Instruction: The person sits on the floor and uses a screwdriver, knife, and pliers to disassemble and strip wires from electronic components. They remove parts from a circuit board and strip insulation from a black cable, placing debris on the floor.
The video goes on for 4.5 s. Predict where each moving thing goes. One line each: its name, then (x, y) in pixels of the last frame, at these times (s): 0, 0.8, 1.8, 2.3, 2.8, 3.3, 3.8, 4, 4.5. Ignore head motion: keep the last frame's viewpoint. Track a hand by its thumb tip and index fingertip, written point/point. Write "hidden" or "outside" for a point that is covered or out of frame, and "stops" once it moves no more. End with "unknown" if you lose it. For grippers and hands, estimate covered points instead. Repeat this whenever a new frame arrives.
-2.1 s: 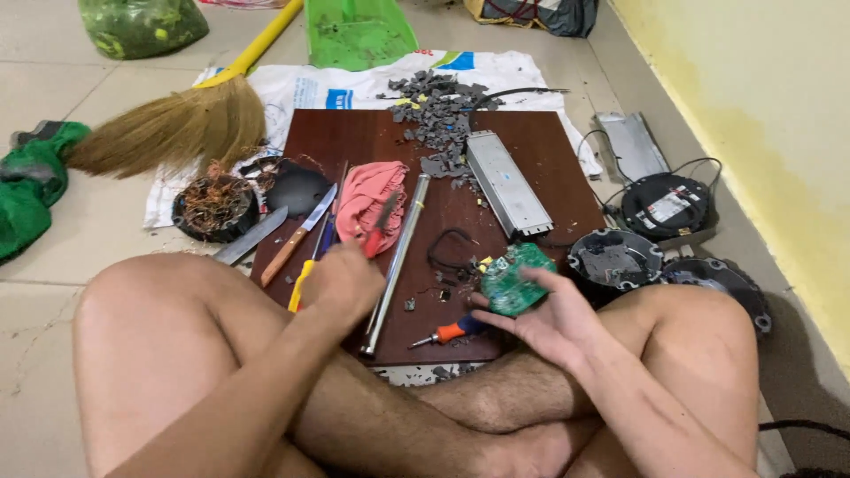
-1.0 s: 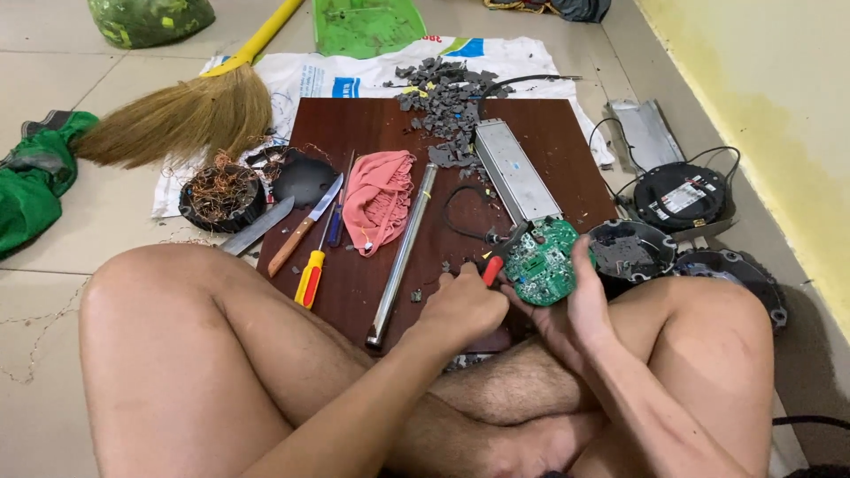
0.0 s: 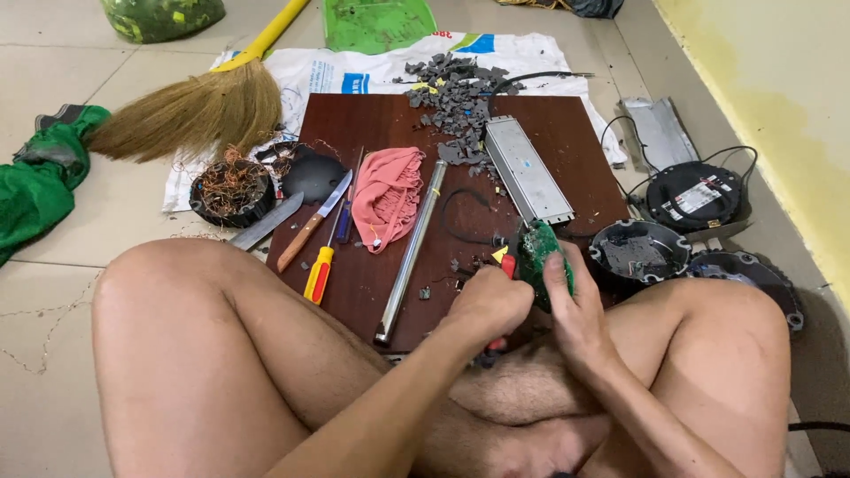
red and black pliers: (506, 275) (501, 279) (494, 260) (458, 284) (457, 303) (372, 237) (368, 257) stops
short looped black cable: (456, 207) (456, 207) (484, 200) (493, 197) (493, 231) (472, 241) (449, 253) (438, 251) (438, 255)
left hand: (515, 292)/(511, 313) (513, 291)/(510, 313) (508, 271)/(519, 272) (435, 299)/(439, 277) (429, 332)/(439, 303) (366, 257)/(356, 244) (473, 281)/(473, 298) (465, 284)/(470, 290) (463, 266)/(469, 267)
right hand: (553, 256)/(543, 244) (536, 264)/(533, 248) (605, 242)/(551, 246) (529, 257)/(523, 260) (503, 273)/(498, 271) (507, 275)/(506, 279) (474, 302)/(474, 292) (479, 296)/(479, 290) (498, 279)/(497, 272)

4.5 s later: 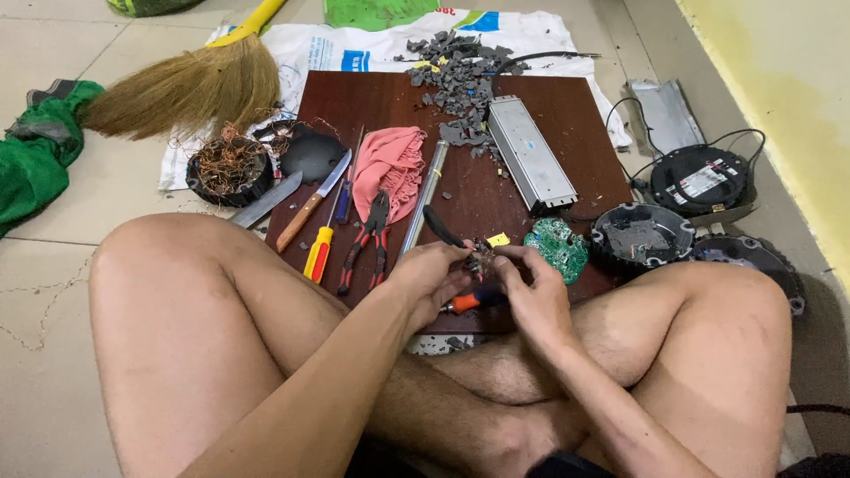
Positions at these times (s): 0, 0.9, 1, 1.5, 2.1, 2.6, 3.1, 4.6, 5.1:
short looped black cable: (442, 228) (442, 233) (436, 238) (446, 238) (427, 265) (430, 245) (454, 244) (521, 277) (520, 287)
wooden-handled knife: (316, 198) (316, 198) (316, 198) (316, 198) (316, 198) (316, 198) (316, 198) (348, 185) (467, 318)
left hand: (465, 247)/(471, 248) (462, 269)/(461, 272) (460, 273)/(459, 275) (463, 279)/(458, 286) (458, 273)/(453, 275) (458, 283)/(453, 278) (463, 291)/(459, 284) (362, 192)/(365, 205) (472, 309)/(483, 324)
right hand: (501, 260)/(500, 253) (479, 280)/(480, 270) (476, 285)/(479, 279) (479, 285)/(486, 302) (466, 290)/(481, 276) (476, 289)/(480, 280) (478, 296)/(486, 292) (529, 249)/(513, 252) (532, 252)/(527, 241)

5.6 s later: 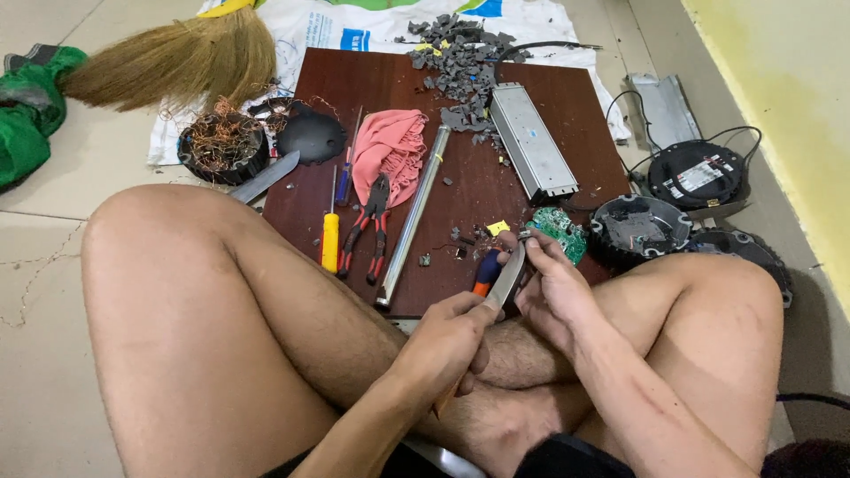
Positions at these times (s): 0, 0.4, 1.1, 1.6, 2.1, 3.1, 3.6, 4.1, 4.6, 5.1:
short looped black cable: (523, 272) (522, 272) (527, 271) (519, 273) (493, 271) (504, 290) (497, 300) (493, 276) (503, 281) (494, 284)
wooden-handled knife: (483, 316) (484, 313) (487, 313) (480, 316) (434, 180) (470, 235) (469, 241) stops
left hand: (492, 303)/(500, 315) (492, 303)/(503, 313) (499, 306)/(504, 315) (493, 302)/(486, 299) (439, 171)/(448, 181) (487, 250)/(474, 237) (477, 261)/(462, 245) (478, 236)/(474, 257) (497, 244)/(481, 253) (494, 249)/(486, 263)
right hand: (534, 240)/(526, 230) (532, 240)/(524, 228) (529, 239)/(523, 234) (518, 246)/(511, 243) (502, 270)/(496, 263) (507, 260)/(500, 255) (492, 265)/(484, 261) (507, 256)/(497, 248) stops

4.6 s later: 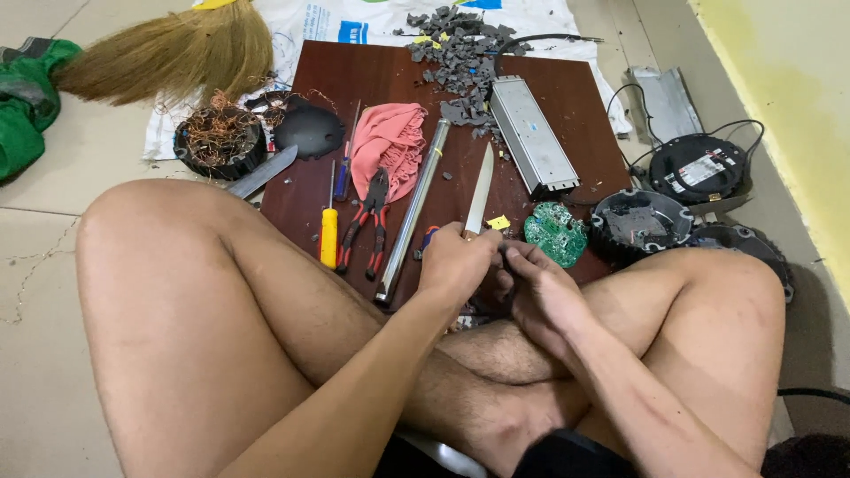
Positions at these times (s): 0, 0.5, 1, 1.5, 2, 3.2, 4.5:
short looped black cable: (502, 276) (494, 280) (490, 302) (501, 318) (529, 298) (503, 320) (510, 327)
wooden-handled knife: (469, 236) (463, 234) (462, 229) (439, 221) (477, 238) (463, 240) (481, 258)
left hand: (497, 239)/(480, 248) (493, 244)/(485, 258) (489, 239)/(491, 250) (466, 224)/(453, 243) (511, 255)/(501, 249) (490, 260)/(487, 261) (501, 260)/(499, 280)
right hand: (512, 250)/(499, 245) (509, 251)/(500, 245) (520, 242)/(519, 252) (517, 252)/(519, 273) (519, 261)/(513, 273) (505, 262)/(502, 269) (510, 267)/(512, 278)

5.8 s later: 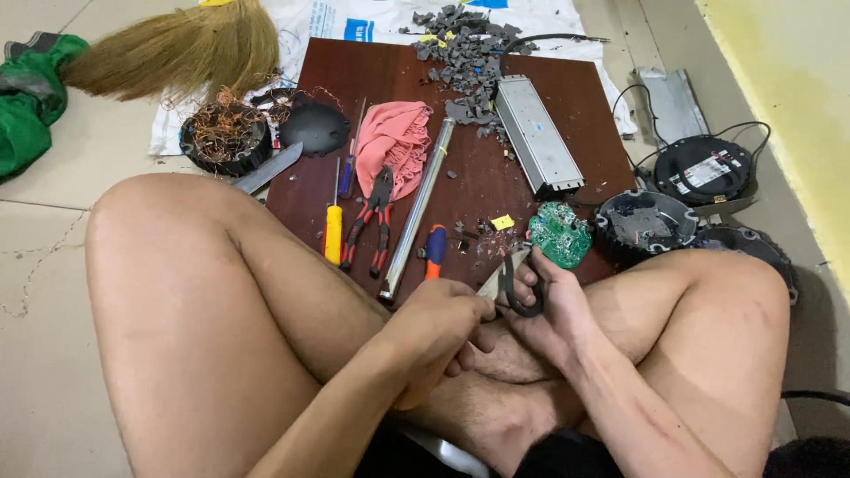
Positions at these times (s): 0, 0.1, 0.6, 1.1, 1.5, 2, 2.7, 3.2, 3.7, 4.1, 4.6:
short looped black cable: (515, 295) (514, 298) (514, 296) (514, 294) (519, 282) (515, 288) (500, 289) (493, 303) (513, 320) stops
wooden-handled knife: (467, 315) (467, 317) (486, 322) (493, 327) (498, 323) (499, 327) (469, 313) (438, 253) (501, 263) stops
left hand: (488, 305)/(490, 321) (486, 309)/(491, 325) (502, 307)/(513, 325) (505, 311)/(518, 330) (507, 302)/(519, 316) (509, 304)/(520, 330) (478, 297)/(479, 312) (445, 256)/(437, 251) (525, 262)/(528, 249) (523, 265)/(526, 250) (519, 259)/(530, 255)
right hand: (536, 246)/(534, 277) (536, 244)/(534, 277) (536, 248)/(531, 279) (540, 248)/(531, 280) (533, 254)/(528, 266) (529, 245)/(524, 255) (527, 246)/(524, 255) (542, 250)/(539, 261) (538, 257)/(530, 268) (539, 257)/(533, 268) (540, 249)/(534, 276)

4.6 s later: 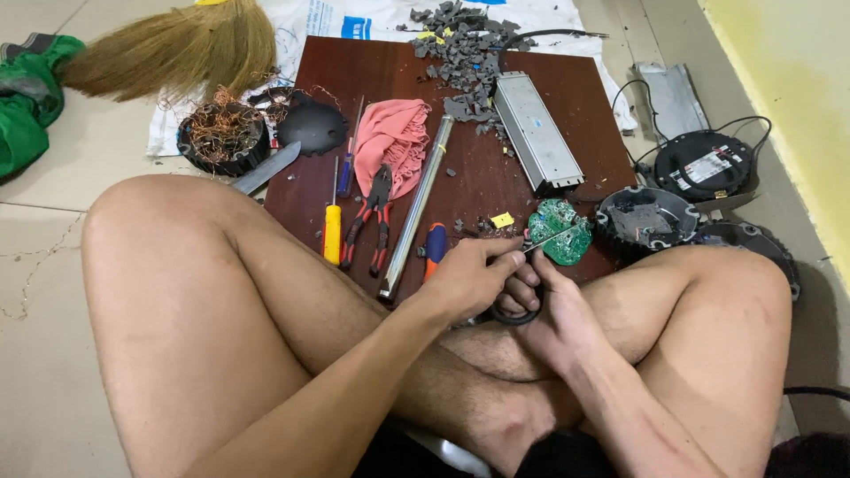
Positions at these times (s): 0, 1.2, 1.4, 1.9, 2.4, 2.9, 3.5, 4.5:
short looped black cable: (514, 315) (523, 272) (524, 274) (525, 282) (522, 286) (525, 280) (529, 280) (493, 300)
wooden-handled knife: (505, 262) (485, 276) (485, 290) (488, 315) (474, 284) (486, 316) (497, 318) (487, 251)
left hand: (518, 257)/(529, 253) (509, 242)/(521, 256) (517, 261)/(514, 289) (515, 271)/(512, 292) (491, 250)/(491, 270) (515, 270)/(510, 290) (514, 271)/(517, 291) (516, 259)/(516, 253)
right hand: (539, 247)/(533, 274) (553, 238)/(530, 247) (551, 240)/(526, 249) (548, 243)/(525, 252) (548, 249)/(547, 250) (549, 244)/(543, 245) (544, 248)/(536, 244) (532, 247)/(510, 251)

